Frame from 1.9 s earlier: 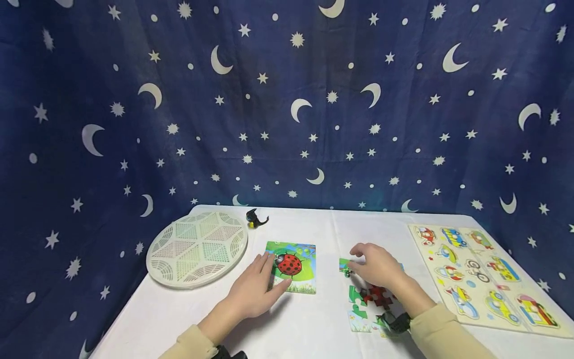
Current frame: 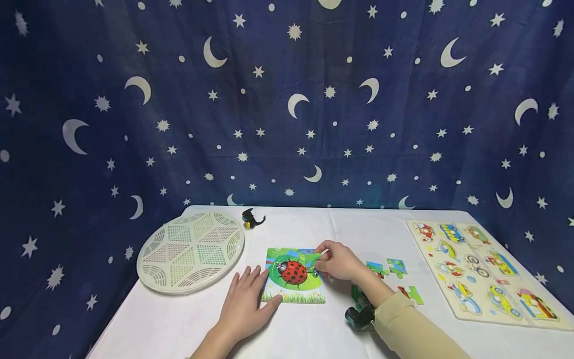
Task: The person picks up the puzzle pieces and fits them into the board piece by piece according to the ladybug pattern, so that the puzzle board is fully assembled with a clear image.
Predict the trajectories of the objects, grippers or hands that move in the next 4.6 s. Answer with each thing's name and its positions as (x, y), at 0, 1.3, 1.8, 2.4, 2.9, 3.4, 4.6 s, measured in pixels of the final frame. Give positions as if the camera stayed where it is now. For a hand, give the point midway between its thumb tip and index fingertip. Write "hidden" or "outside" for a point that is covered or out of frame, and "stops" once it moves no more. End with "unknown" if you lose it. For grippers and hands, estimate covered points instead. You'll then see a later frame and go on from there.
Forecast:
green corner puzzle piece with blue stripe: (310, 261) (275, 257) stops
blue-green edge puzzle piece with red tab: (375, 268) (375, 268) (375, 268) (375, 268) (373, 267) (371, 267) (361, 261)
right hand: (316, 262) (284, 259) (286, 256) (313, 255) (346, 256) (373, 267) (369, 264)

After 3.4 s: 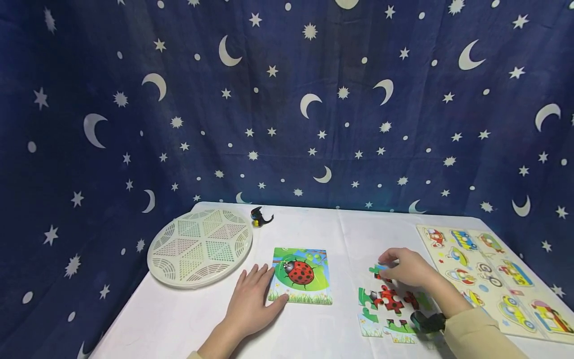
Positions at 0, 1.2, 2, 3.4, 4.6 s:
blue-green edge puzzle piece with red tab: (380, 270) (370, 264) (339, 261) (306, 260) (298, 255)
right hand: (382, 271) (377, 268) (344, 265) (315, 262) (303, 258)

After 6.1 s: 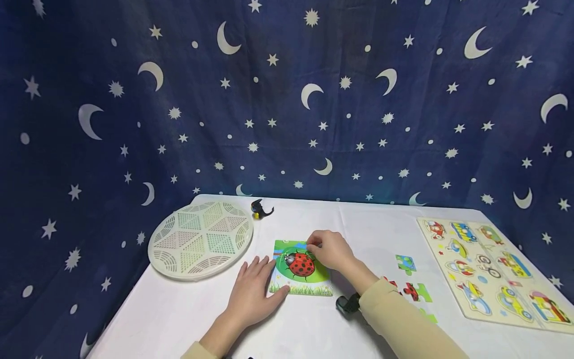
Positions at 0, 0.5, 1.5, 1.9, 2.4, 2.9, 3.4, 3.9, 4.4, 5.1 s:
blue and lime corner puzzle piece: (405, 263) (405, 263) (405, 263) (403, 262) (406, 265) (395, 261) (363, 259) (345, 256) (326, 255) (316, 251)
right hand: (310, 249) (339, 248) (396, 255) (403, 262) (409, 269) (400, 263) (368, 256) (351, 254) (332, 252) (323, 252)

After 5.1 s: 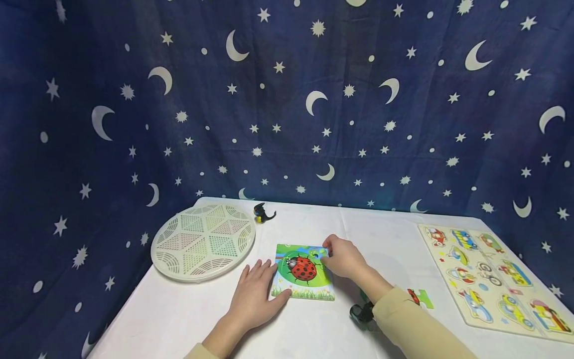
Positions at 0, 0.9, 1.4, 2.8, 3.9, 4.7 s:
green edge puzzle piece with ladybug face: (367, 293) (367, 293) (367, 293) (367, 293) (366, 293) (353, 279)
right hand: (325, 256) (322, 258) (322, 259) (360, 278) (370, 296) (356, 284)

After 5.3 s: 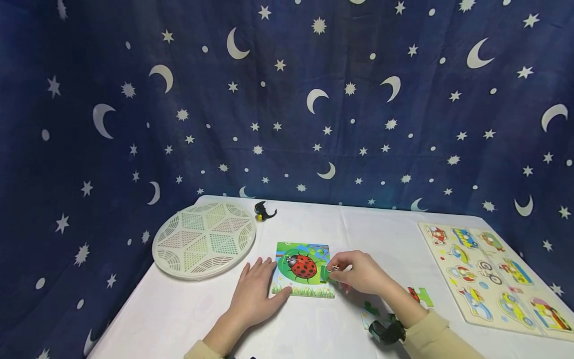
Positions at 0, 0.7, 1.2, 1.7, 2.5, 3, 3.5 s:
green edge puzzle piece with ladybug face: (327, 273) (297, 266) (291, 266) stops
right hand: (332, 277) (304, 271) (298, 269) (294, 268) stops

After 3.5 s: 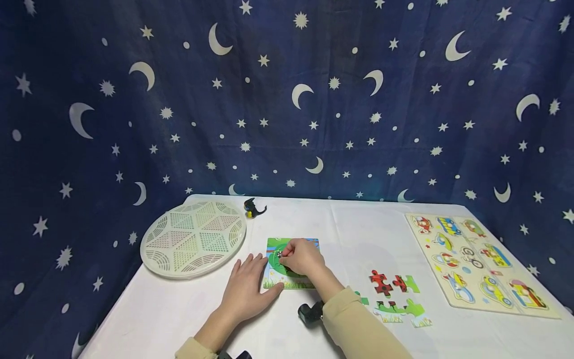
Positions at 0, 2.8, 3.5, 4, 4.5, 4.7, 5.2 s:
red black-spotted puzzle piece: (380, 283) (379, 278) (339, 259) (314, 257) (302, 256) (299, 256) (294, 258)
right hand: (284, 261) (381, 282) (338, 263) (316, 260) (306, 256) (303, 255) (298, 260)

